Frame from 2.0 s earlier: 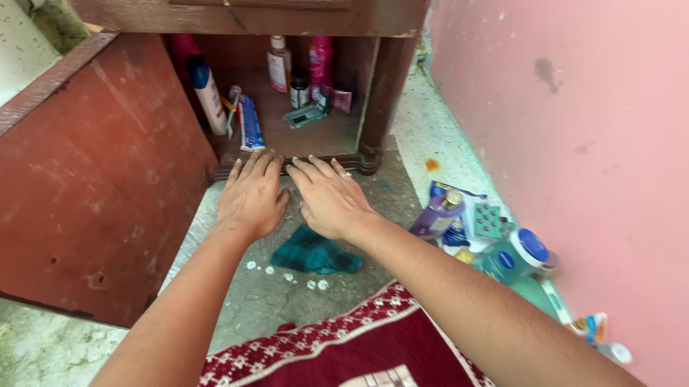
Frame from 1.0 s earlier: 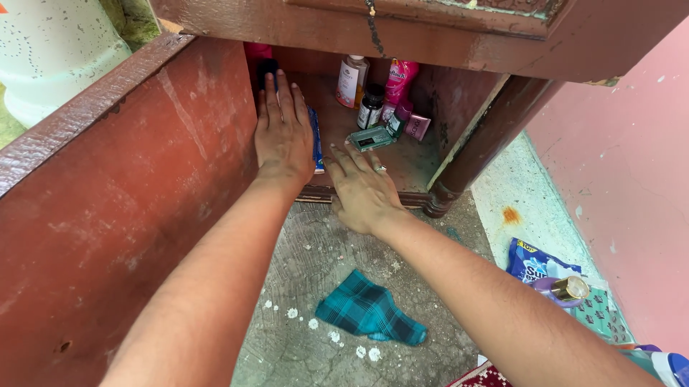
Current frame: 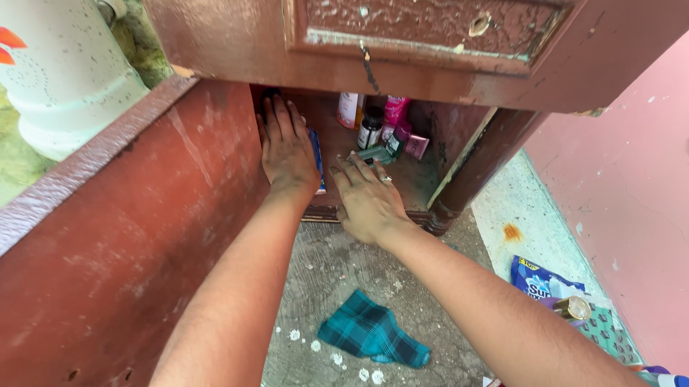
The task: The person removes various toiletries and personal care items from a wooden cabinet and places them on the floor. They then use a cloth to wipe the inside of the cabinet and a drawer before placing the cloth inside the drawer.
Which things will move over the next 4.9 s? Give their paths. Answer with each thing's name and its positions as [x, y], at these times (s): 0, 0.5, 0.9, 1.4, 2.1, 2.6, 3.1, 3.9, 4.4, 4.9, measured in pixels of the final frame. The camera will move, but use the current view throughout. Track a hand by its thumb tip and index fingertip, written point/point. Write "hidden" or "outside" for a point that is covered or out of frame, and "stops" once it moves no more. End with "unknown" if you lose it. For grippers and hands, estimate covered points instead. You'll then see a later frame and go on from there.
white shampoo bottle with blue cap: [292, 139] [302, 142] [311, 144] [335, 162] [357, 282] [372, 310] [363, 311] [425, 309] [364, 298] [405, 307]
left hand: [308, 142]/[286, 93] [303, 156]/[302, 116] [307, 177]/[317, 143] [328, 180]/[323, 131] [323, 240]/[333, 220] [349, 338]/[355, 305] [341, 336]/[340, 309] [401, 368]/[385, 323] [368, 349]/[375, 322] [393, 351]/[394, 326]
right hand: [345, 216]/[339, 168] [348, 204]/[345, 157] [354, 209]/[350, 160] [361, 224]/[365, 167] [370, 302]/[368, 291] [400, 325]/[375, 309] [388, 336]/[382, 298] [465, 320]/[407, 300] [416, 341]/[399, 297] [413, 329]/[426, 276]

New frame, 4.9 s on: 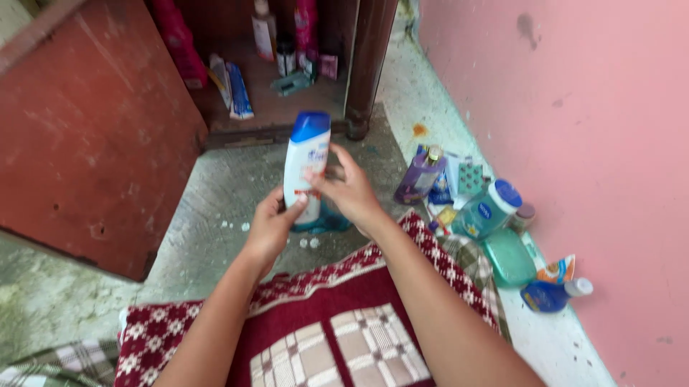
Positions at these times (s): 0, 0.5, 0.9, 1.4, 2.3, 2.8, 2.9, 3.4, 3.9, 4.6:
white shampoo bottle with blue cap: [307, 167] [370, 153] [380, 165] [392, 159] stops
blue and red Colgate toothpaste tube: [238, 90] [238, 90] [238, 90] [238, 90] [238, 90] [238, 90] [238, 90] [238, 90] [238, 90] [248, 104]
left hand: [304, 199]/[307, 188] [370, 177]/[358, 153] [380, 182]/[368, 161] [385, 176]/[379, 153] [260, 131]/[258, 105] [233, 131]/[233, 101] [236, 135]/[237, 102] [255, 130]/[247, 104] [266, 133]/[258, 117] [266, 136]/[253, 113]
right hand: [311, 177]/[323, 146] [383, 164]/[391, 132] [387, 177]/[407, 140] [392, 178]/[402, 143] [296, 148]/[294, 113] [278, 130]/[279, 97] [274, 130]/[276, 97] [276, 132]/[279, 105] [282, 144]/[285, 124] [283, 147]/[285, 124]

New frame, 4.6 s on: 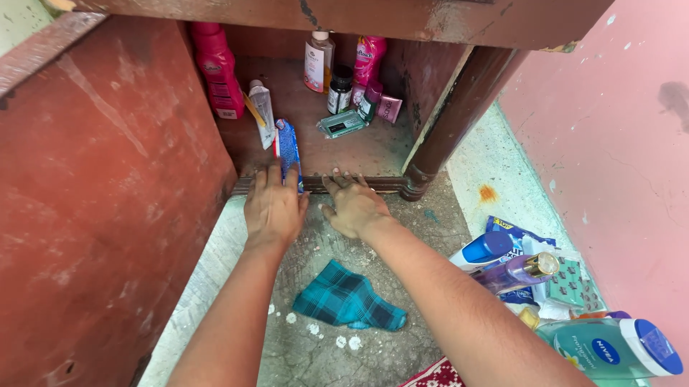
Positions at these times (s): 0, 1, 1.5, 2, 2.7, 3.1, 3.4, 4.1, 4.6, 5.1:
blue and red Colgate toothpaste tube: [287, 153] [324, 211] [352, 248] [349, 320] [321, 283] [322, 295] [321, 288] [320, 276] [345, 266] [615, 278]
left hand: [304, 194]/[292, 163] [290, 243]/[307, 229] [323, 288]/[329, 272] [317, 291]/[313, 260] [284, 260]/[279, 246] [319, 278]/[303, 261] [317, 275]/[301, 260] [294, 263]/[288, 251] [336, 247]/[328, 211] [601, 242]/[576, 191]
right hand: [323, 207]/[328, 175] [345, 221]/[331, 212] [354, 261]/[350, 237] [329, 307]/[333, 268] [327, 323]/[349, 286] [330, 299]/[332, 280] [332, 294]/[339, 273] [362, 278]/[368, 254] [349, 283]/[351, 254] [617, 261]/[587, 245]

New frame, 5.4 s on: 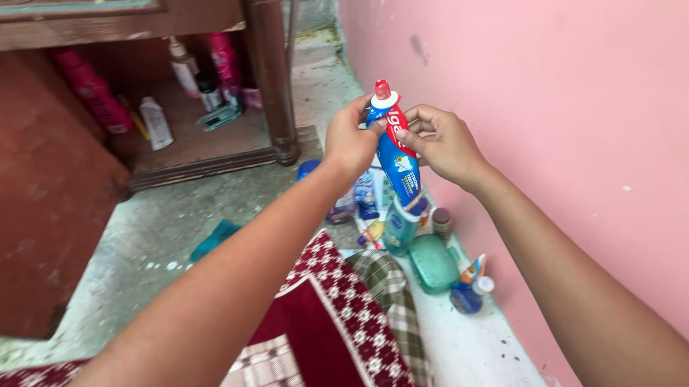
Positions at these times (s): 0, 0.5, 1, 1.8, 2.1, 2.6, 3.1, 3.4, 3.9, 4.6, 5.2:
blue and red Colgate toothpaste tube: [395, 145] [408, 149] [404, 171] [395, 185] stops
left hand: [384, 120]/[383, 94] [395, 143]/[394, 128] [389, 159]/[386, 140] [357, 149]/[361, 122] [344, 160]/[348, 131] [280, 159]/[275, 131] [180, 162]/[174, 146] [169, 159]/[159, 138] [174, 169]/[168, 147] [199, 174]/[188, 150] [199, 171]/[187, 149]
right hand: [401, 134]/[400, 130] [421, 138]/[415, 111] [412, 159]/[405, 142] [380, 163]/[370, 136] [368, 163]/[364, 132] [299, 161]/[304, 132] [210, 175]/[210, 146] [199, 171]/[201, 145] [208, 168]/[204, 140] [192, 148]/[184, 122] [192, 147]/[201, 131]

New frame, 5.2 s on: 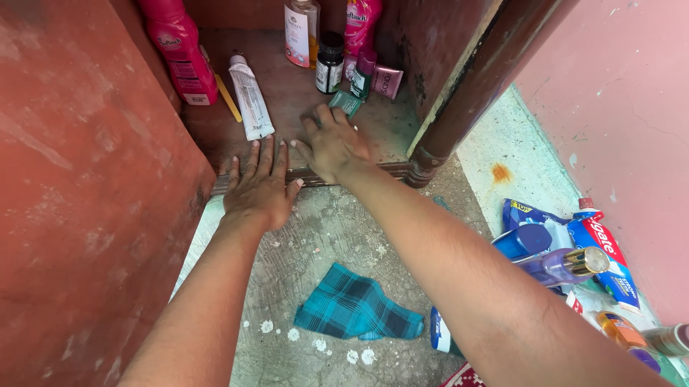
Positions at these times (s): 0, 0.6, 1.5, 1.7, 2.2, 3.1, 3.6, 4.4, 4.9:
green pill blister pack: [344, 104] [337, 124] [321, 247] [331, 255] [343, 257] [341, 264] [349, 259] [404, 251] [678, 236]
left hand: [300, 179]/[284, 142] [299, 180]/[280, 146] [290, 239]/[293, 216] [293, 258]/[290, 228] [300, 272]/[306, 250] [297, 273]/[298, 256] [283, 268]/[296, 241] [383, 254]/[394, 220] [654, 272]/[669, 226]
right hand: [295, 143]/[306, 117] [324, 153]/[335, 120] [343, 240]/[322, 243] [355, 255]/[336, 252] [382, 246]/[365, 239] [386, 251]/[366, 240] [353, 278]/[339, 254] [459, 254]/[391, 263] outside/[688, 281]

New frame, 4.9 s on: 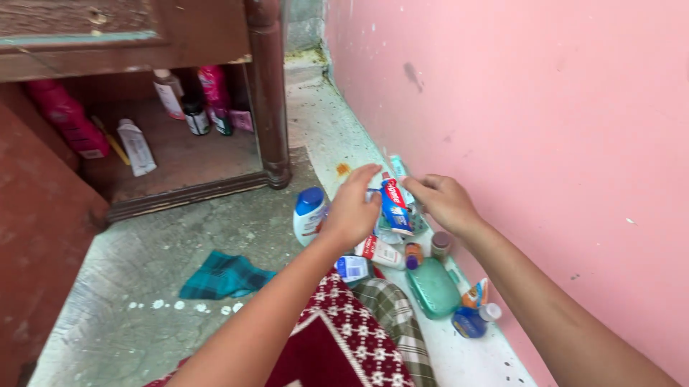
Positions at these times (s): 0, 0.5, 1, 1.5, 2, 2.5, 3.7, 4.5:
green pill blister pack: [401, 174] [404, 210] [412, 217] [419, 223] [427, 230] stops
white ointment tube: [136, 147] [136, 147] [136, 147] [136, 147] [136, 147] [136, 147] [169, 159] [172, 230]
left hand: [375, 195]/[378, 168] [388, 232]/[395, 193] [386, 227]/[391, 189] [294, 183]/[296, 141] [159, 179]/[143, 141] [162, 180]/[152, 155] [170, 183]/[170, 173] [146, 212]/[160, 206]
right hand: [402, 179]/[406, 198] [403, 222]/[424, 219] [409, 214]/[421, 198] [329, 183]/[330, 144] [191, 184]/[191, 149] [179, 179]/[179, 153] [182, 185]/[191, 162] [198, 242]/[197, 230]

